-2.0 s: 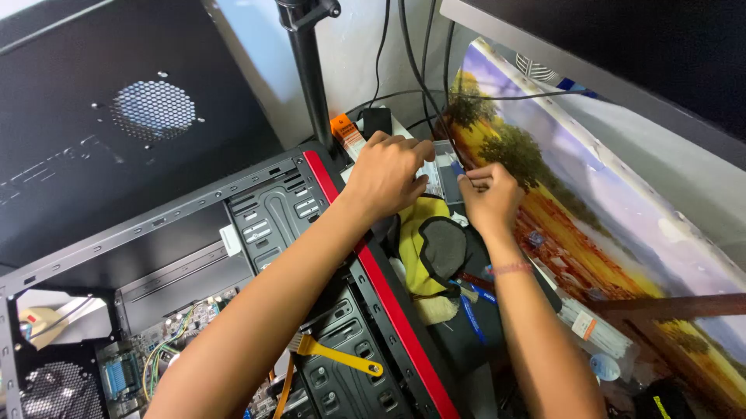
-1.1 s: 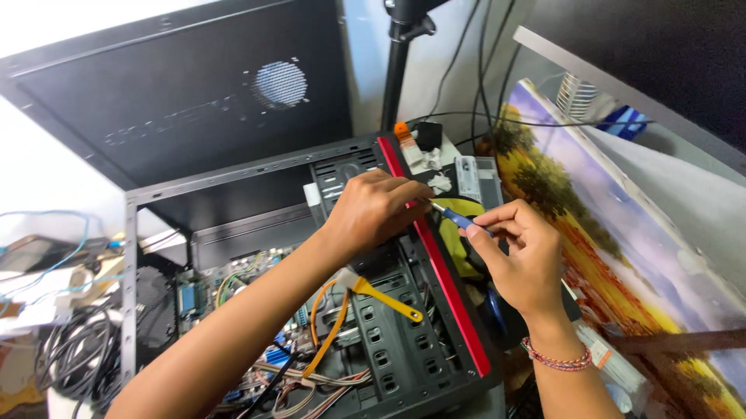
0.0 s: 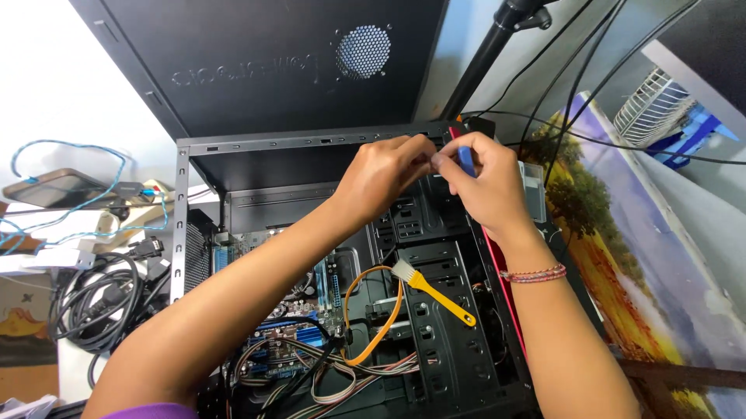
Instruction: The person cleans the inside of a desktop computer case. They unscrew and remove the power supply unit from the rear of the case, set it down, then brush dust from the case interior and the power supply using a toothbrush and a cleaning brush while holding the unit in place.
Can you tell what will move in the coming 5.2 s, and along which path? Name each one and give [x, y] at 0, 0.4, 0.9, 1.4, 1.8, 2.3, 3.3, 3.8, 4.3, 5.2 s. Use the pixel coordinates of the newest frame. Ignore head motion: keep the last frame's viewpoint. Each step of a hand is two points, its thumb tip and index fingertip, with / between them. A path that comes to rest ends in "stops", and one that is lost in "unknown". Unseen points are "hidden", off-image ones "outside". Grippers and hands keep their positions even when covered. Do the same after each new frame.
small blue screwdriver: [465, 157] [458, 167] [487, 149] [449, 162] [445, 157] [454, 162] [461, 171] [460, 173] [457, 175] [459, 166]
left hand: [433, 167]/[428, 154] [431, 176]/[427, 157] [409, 188]/[403, 170] [388, 170]/[392, 155] [374, 183]/[375, 177] [378, 177]/[372, 180] [389, 193]/[419, 172] stops
right hand: [435, 161]/[440, 159] [424, 174]/[433, 164] [459, 152]/[469, 141] [453, 163]/[444, 149] [459, 161]/[441, 145] [453, 160]/[442, 127] [460, 166]/[449, 119] [453, 166]/[445, 125] [453, 170]/[442, 128] [459, 167]/[444, 124]

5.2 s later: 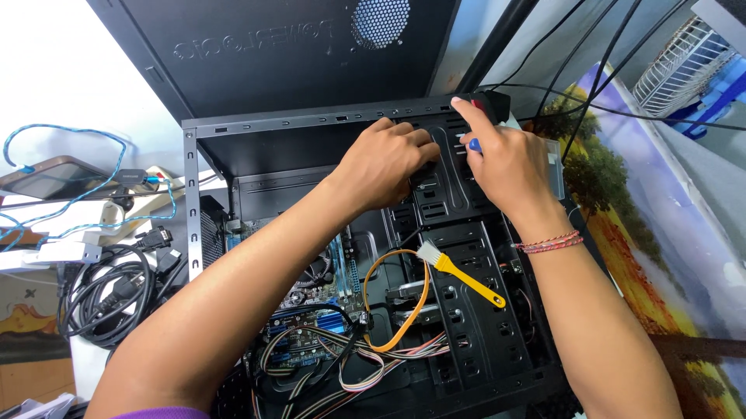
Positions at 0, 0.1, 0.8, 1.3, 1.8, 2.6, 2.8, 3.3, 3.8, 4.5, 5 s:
small blue screwdriver: [473, 144] [474, 144] [471, 142] [470, 139] [470, 139] [479, 135] [476, 141] [474, 143] [473, 139] [476, 141] [524, 111]
left hand: [402, 174]/[429, 155] [406, 173]/[431, 153] [401, 175]/[428, 152] [396, 176]/[429, 153] [394, 184]/[430, 153] [396, 178]/[428, 153] [395, 181]/[429, 155] [396, 179]/[428, 154] [396, 176]/[430, 152] [394, 176]/[430, 154] [456, 158]/[456, 138]
right hand: [472, 146]/[458, 99] [472, 143]/[459, 98] [468, 139]/[454, 94] [461, 144]/[454, 89] [462, 143]/[451, 97] [463, 140]/[466, 87] [462, 145]/[464, 91] [469, 141]/[458, 91] [464, 141]/[456, 90] [472, 142]/[463, 93] [509, 103]/[511, 108]

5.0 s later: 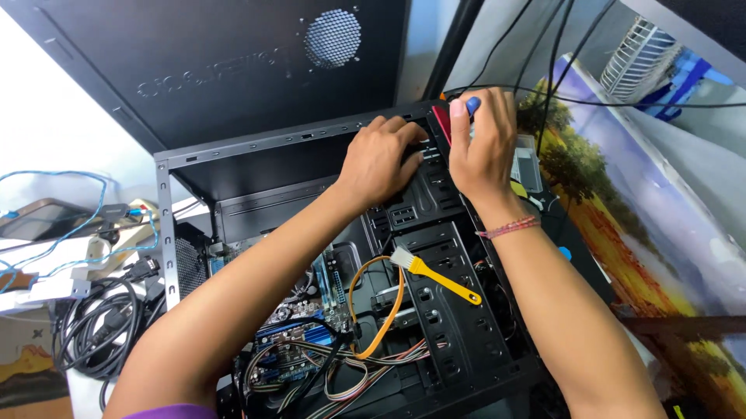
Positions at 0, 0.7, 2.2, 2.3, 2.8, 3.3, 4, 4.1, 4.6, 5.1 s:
small blue screwdriver: [472, 107] [469, 110] [447, 140] [445, 141] [431, 152] [423, 158] [429, 158] [425, 160] [432, 157] [461, 132]
right hand: [456, 101]/[460, 106] [454, 104]/[462, 112] [426, 140]/[428, 130] [425, 141]/[429, 134] [437, 148]/[426, 142] [428, 147]/[429, 144] [435, 149]/[431, 146] [432, 148]/[432, 145] [439, 151]/[426, 143] [451, 114]/[445, 104]

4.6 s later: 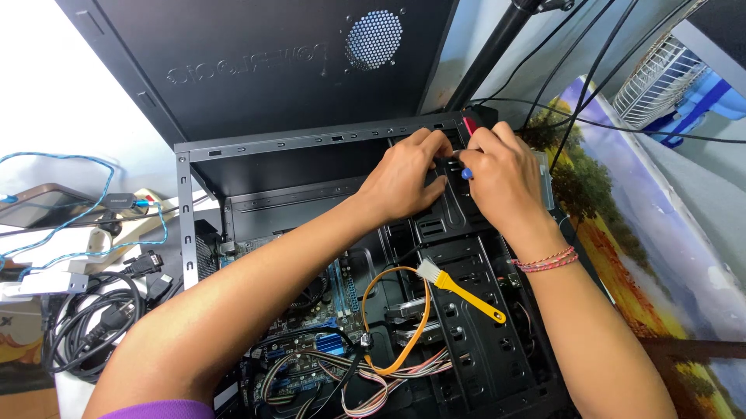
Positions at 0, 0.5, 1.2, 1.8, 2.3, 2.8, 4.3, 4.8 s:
small blue screwdriver: [465, 172] [502, 150] [502, 150] [500, 150] [500, 151] [498, 153] [477, 163] [469, 164]
left hand: [443, 182]/[443, 154] [446, 185]/[455, 148] [447, 188]/[459, 158] [448, 190]/[460, 157] [448, 189]/[460, 156] [448, 189]/[462, 159] [438, 184]/[440, 151] [422, 189]/[431, 168]
right hand: [473, 166]/[460, 158] [493, 131]/[487, 121] [488, 136]/[488, 125] [488, 137]/[486, 126] [485, 138]/[485, 129] [482, 140]/[483, 134] [467, 163]/[468, 156] [470, 173]/[471, 161]

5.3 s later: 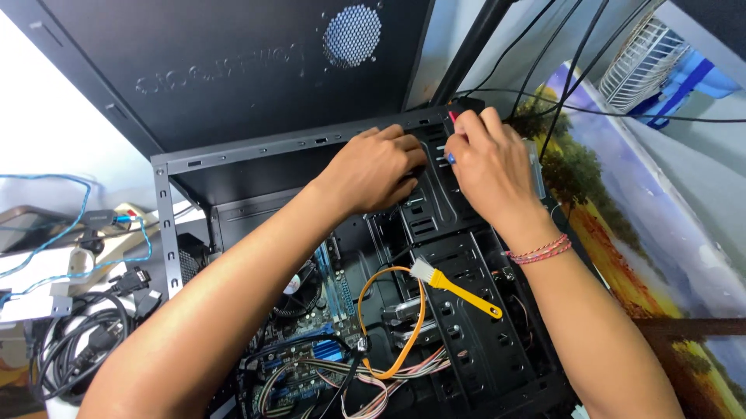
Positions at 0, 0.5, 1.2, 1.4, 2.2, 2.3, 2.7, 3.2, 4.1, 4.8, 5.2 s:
small blue screwdriver: [450, 158] hidden hidden hidden [454, 164] [453, 164] [450, 162] [465, 160] [457, 171] stops
left hand: [412, 185]/[418, 162] [414, 186]/[419, 163] [391, 180]/[373, 162] [380, 190]/[361, 159] [388, 205]/[357, 178] [390, 204]/[357, 181] [381, 198]/[357, 180] [385, 203]/[360, 178] [387, 192]/[367, 163] stops
right hand: [455, 157]/[457, 153] [455, 151]/[460, 151] [454, 155]/[449, 143] [455, 157]/[453, 149] [458, 163]/[455, 157] [456, 163]/[455, 156] [454, 162]/[458, 156] [454, 155]/[458, 153] [453, 163]/[460, 164] stops

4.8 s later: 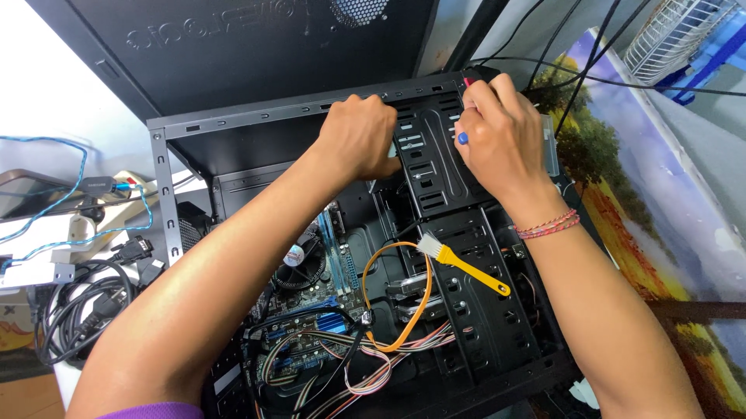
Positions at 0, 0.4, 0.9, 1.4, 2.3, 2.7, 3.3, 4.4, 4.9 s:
small blue screwdriver: [463, 139] [466, 143] [468, 136] [468, 139] [466, 126] [471, 119] [477, 119] [493, 90] [486, 92]
left hand: [389, 161]/[371, 136] [393, 161]/[368, 134] [397, 166]/[371, 137] [393, 163]/[369, 136] [405, 169]/[370, 132] [395, 164]/[370, 130] [393, 165]/[368, 131] [385, 161]/[361, 132] [383, 161]/[361, 134]
right hand: [462, 130]/[471, 131] [465, 135]/[469, 137] [470, 135]/[471, 128] [468, 136]/[468, 130] [467, 125]/[468, 123] [465, 124]/[471, 123] [454, 122]/[469, 117] [478, 82]/[483, 69] [471, 87]/[477, 72]

